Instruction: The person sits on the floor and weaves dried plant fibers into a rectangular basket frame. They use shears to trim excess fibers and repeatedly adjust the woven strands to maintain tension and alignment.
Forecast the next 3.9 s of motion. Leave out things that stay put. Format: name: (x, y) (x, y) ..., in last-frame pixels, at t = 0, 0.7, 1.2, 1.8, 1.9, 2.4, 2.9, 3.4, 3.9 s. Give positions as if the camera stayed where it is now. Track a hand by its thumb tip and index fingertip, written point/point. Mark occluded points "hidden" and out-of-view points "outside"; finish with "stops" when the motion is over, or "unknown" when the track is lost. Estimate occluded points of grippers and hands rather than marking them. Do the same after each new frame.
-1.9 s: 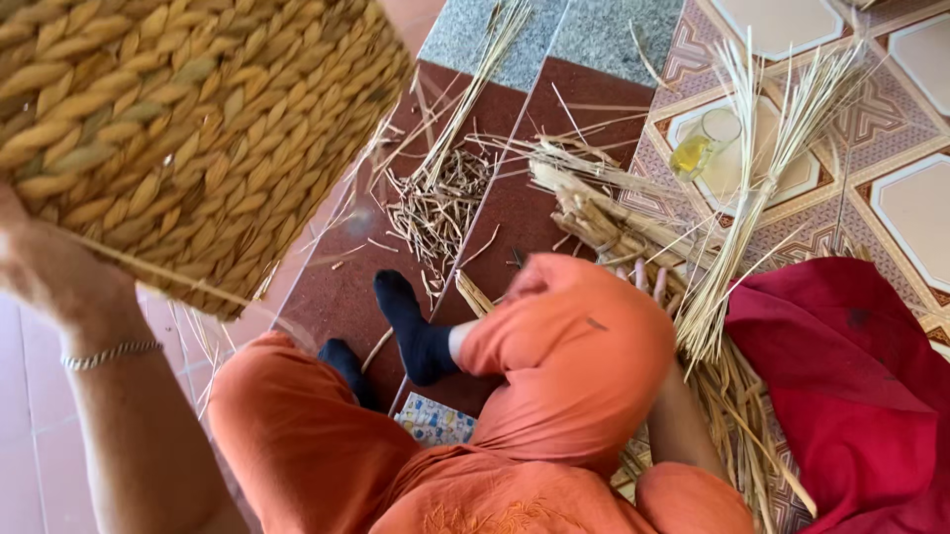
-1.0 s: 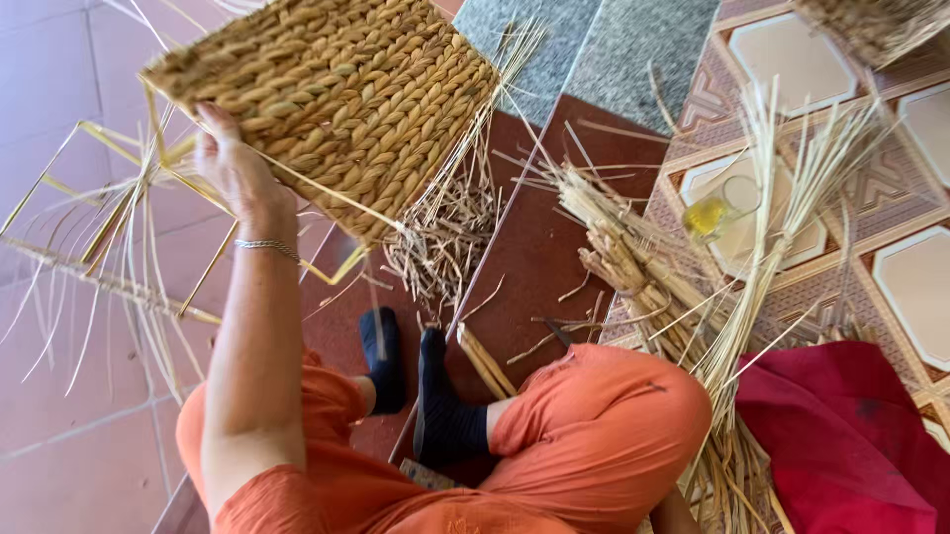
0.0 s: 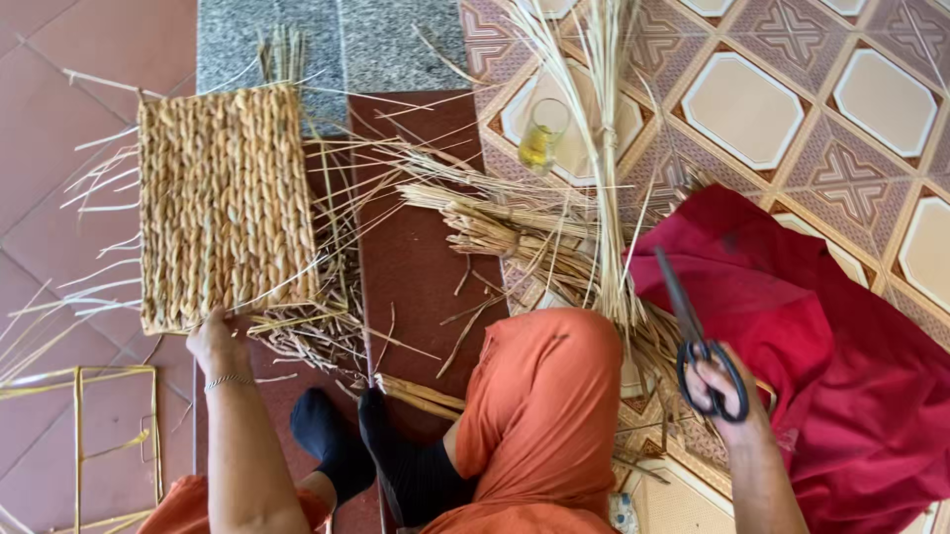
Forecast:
partly woven rectangular basket: (226, 208) (235, 211) (244, 197) (242, 211) stops
black-handled shears: (695, 341) (769, 264) stops
large tied bundle of long pale strips: (607, 163) (607, 163) (628, 139) (666, 135) (686, 135) (721, 141) (360, 253) (142, 250) (56, 378)
left hand: (219, 301)/(214, 295) (224, 314)/(216, 307) (229, 313)/(223, 307) (230, 315)/(208, 310) (225, 323)/(190, 316) (290, 308)/(286, 296) (395, 207)/(422, 193) (85, 236)/(116, 196) (120, 340)/(142, 320)
right hand: (702, 370)/(698, 356) (661, 226)/(685, 209) (581, 165)/(642, 149) (631, 170)/(648, 165) (647, 161)/(666, 153) (704, 138)/(713, 130) (427, 269)/(418, 235) (364, 322)/(357, 298) (261, 388)/(210, 336)

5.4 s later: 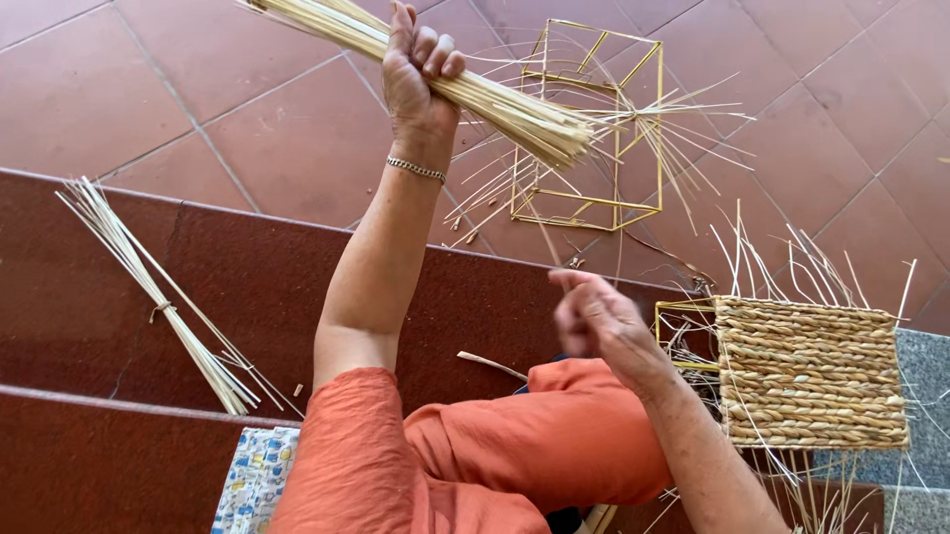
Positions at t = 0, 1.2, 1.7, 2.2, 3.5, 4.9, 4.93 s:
large tied bundle of long pale strips: (408, 62) (391, 61) (405, 92) (716, 125) (945, 478) outside outside
single long pale strip: (552, 249) (580, 265) (675, 298) outside outside outside outside
left hand: (392, 5)/(409, 19) (408, 37)/(414, 30) (451, 80)/(445, 98) (755, 144)/(753, 140) (761, 485)/(779, 477) (722, 485)/(684, 487) (723, 485)/(685, 488)
right hand: (581, 290)/(556, 280) (592, 320)/(609, 270) (825, 462)/(821, 466) outside outside outside outside

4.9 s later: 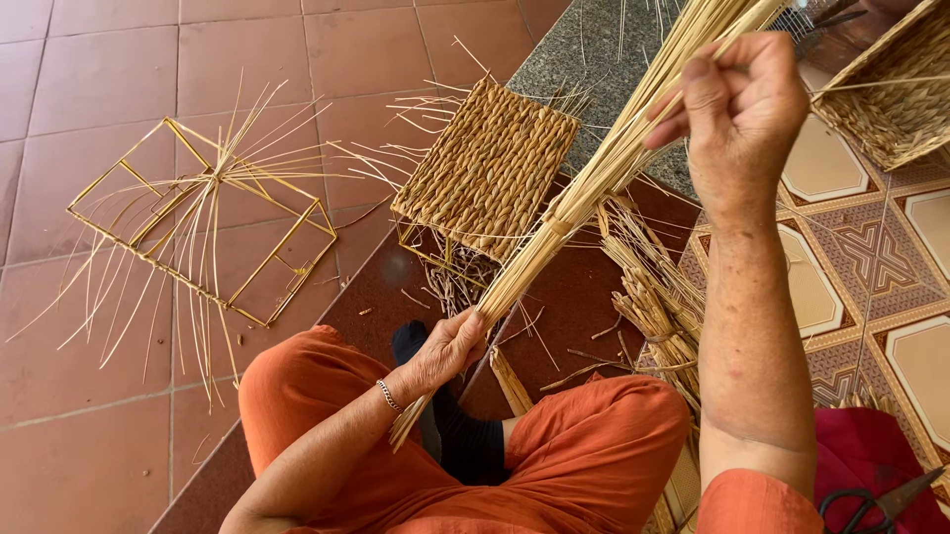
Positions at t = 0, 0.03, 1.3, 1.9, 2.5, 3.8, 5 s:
large tied bundle of long pale strips: (561, 218) (562, 217) (551, 215) (570, 214) (557, 224) (388, 196) (8, 513)
left hand: (475, 317)/(483, 341) (475, 317)/(484, 341) (485, 320)/(503, 317) (484, 347)/(507, 311) (500, 370)/(505, 321) (390, 267)/(361, 244) (57, 520)/(62, 516)
right hand: (697, 46)/(702, 57) (688, 53)/(692, 64) (587, 159)/(587, 175) (626, 123)/(624, 141) (568, 191)/(585, 206) (282, 227)/(294, 217) (294, 333)/(291, 325)

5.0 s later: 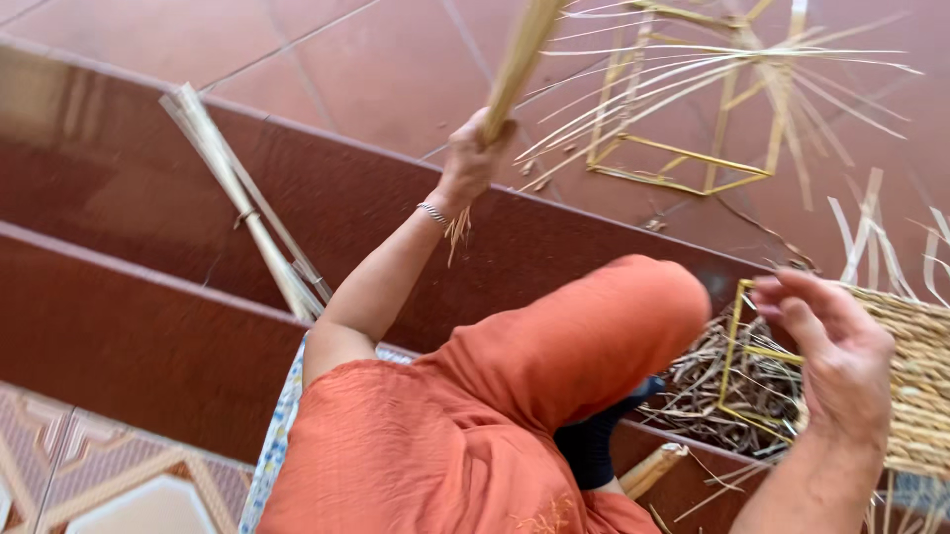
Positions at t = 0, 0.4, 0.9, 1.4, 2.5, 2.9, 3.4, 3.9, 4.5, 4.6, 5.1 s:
large tied bundle of long pale strips: (512, 82) (282, 166) (312, 143) hidden hidden hidden hidden hidden hidden hidden hidden
left hand: (515, 125)/(510, 120) (356, 204)/(359, 222) (395, 176)/(366, 169) (698, 134)/(701, 117) (811, 474)/(811, 468) (825, 484)/(823, 479) (795, 461)/(838, 468) (876, 419)/(894, 420) outside outside (817, 509)/(829, 521)
right hand: (792, 300)/(787, 282) (805, 332)/(795, 331) (780, 398)/(770, 384) (775, 515)/(792, 525) outside outside (762, 506)/(774, 517) (756, 511)/(760, 515) (749, 500)/(750, 498) (749, 499)/(750, 498) (758, 504)/(763, 507)

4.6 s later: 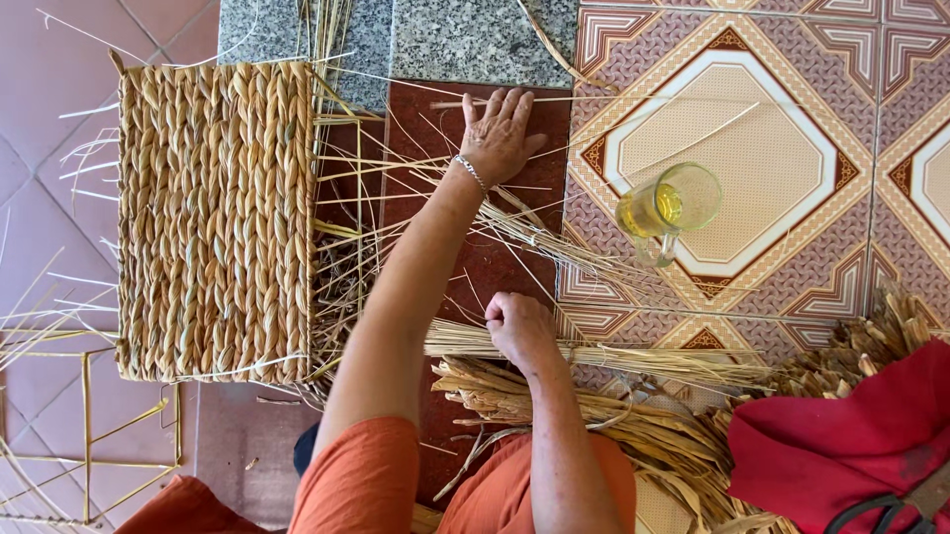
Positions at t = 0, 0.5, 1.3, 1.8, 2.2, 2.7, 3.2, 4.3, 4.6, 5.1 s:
loose bundle of thin splayed strips: (524, 233) (513, 235) (505, 221) (396, 75) (474, 234) (265, 297) (182, 477) outside outside outside
left hand: (545, 137)/(527, 88) (492, 224)/(502, 206) (487, 224)/(492, 204) (439, 79)/(444, 65) (451, 252)/(446, 267) (323, 305)/(337, 318) (277, 427)/(297, 429) (182, 440)/(239, 423) (132, 530)/(167, 481) (255, 527)/(288, 474)
right hand: (495, 319)/(492, 318) (497, 308)/(499, 303) (497, 305)/(495, 304) (517, 275)/(517, 273) (469, 259)/(470, 258) (458, 272)/(458, 252) (468, 319)/(474, 309) (360, 474)/(355, 428) (452, 463)/(386, 420) (404, 475)/(405, 443)

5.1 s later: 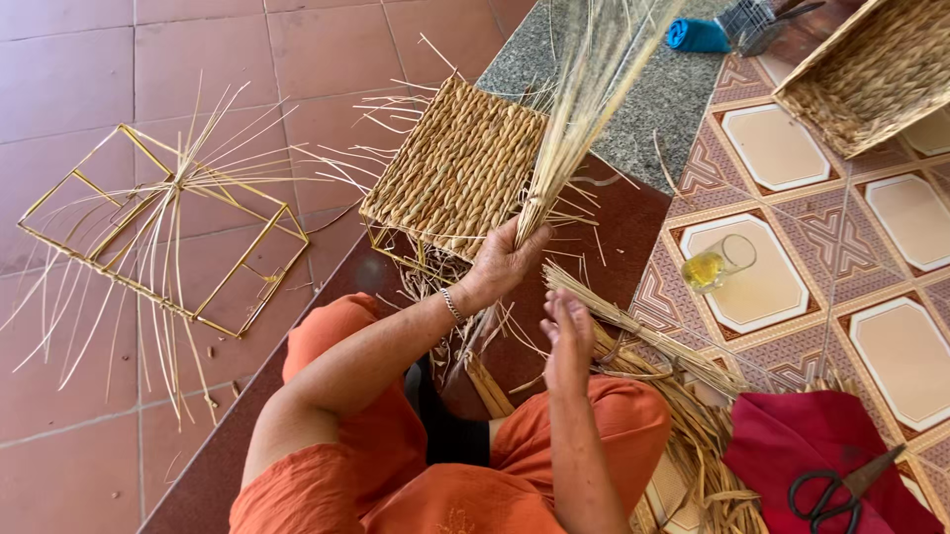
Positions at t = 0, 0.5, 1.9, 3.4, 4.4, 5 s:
loose bundle of thin splayed strips: (534, 208) (593, 235) (571, 249) (578, 248) stops
left hand: (553, 235)/(556, 234) (562, 253)/(576, 243) (556, 269)/(552, 270) (552, 279)/(553, 265) (556, 283)/(560, 286) (553, 286)/(544, 288)
right hand: (559, 297)/(553, 292) (580, 265)/(588, 261) (624, 267)/(624, 267) (609, 264)/(623, 262) (599, 263)/(612, 243) (602, 267)/(652, 243)

